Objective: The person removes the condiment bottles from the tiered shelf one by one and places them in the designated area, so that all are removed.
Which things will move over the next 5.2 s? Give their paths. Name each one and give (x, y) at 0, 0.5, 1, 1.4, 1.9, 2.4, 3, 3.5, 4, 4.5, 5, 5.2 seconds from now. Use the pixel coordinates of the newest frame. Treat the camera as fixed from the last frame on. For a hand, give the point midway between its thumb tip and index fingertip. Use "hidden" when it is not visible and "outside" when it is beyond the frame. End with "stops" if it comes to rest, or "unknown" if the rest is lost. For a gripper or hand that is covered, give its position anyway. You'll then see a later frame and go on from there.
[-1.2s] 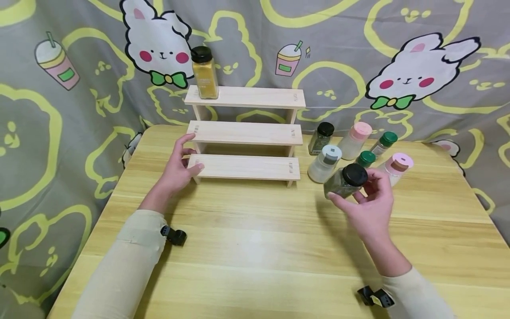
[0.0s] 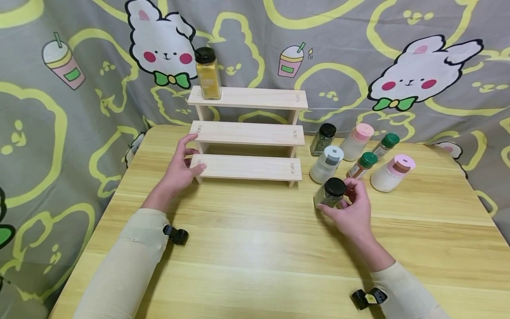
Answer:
right hand: (332, 195) (332, 196) (337, 186) (340, 177) (329, 156) (301, 130) (270, 106) (253, 90) (234, 83) (220, 77) (208, 75) (207, 74)

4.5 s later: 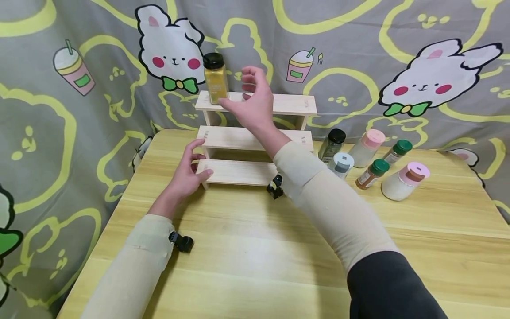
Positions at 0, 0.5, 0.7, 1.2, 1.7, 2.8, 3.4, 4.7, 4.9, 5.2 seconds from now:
black-capped jar of yellow powder: (216, 79) (216, 79) (216, 78) (215, 77) (215, 77) (239, 76) (266, 79) (350, 98) (363, 105) (381, 119)
right hand: (228, 82) (216, 80) (215, 79) (215, 76) (214, 77) (237, 76) (265, 80) (348, 98) (362, 105) (378, 120)

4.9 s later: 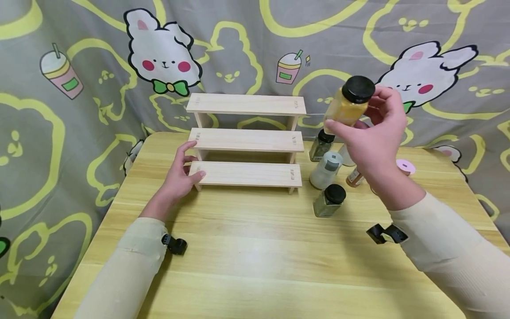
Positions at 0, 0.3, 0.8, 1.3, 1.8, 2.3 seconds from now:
black-capped jar of yellow powder: (348, 105) (365, 118) (380, 145) (382, 167) (376, 182) (368, 192)
right hand: (347, 106) (362, 119) (378, 145) (381, 169) (377, 185) (370, 193)

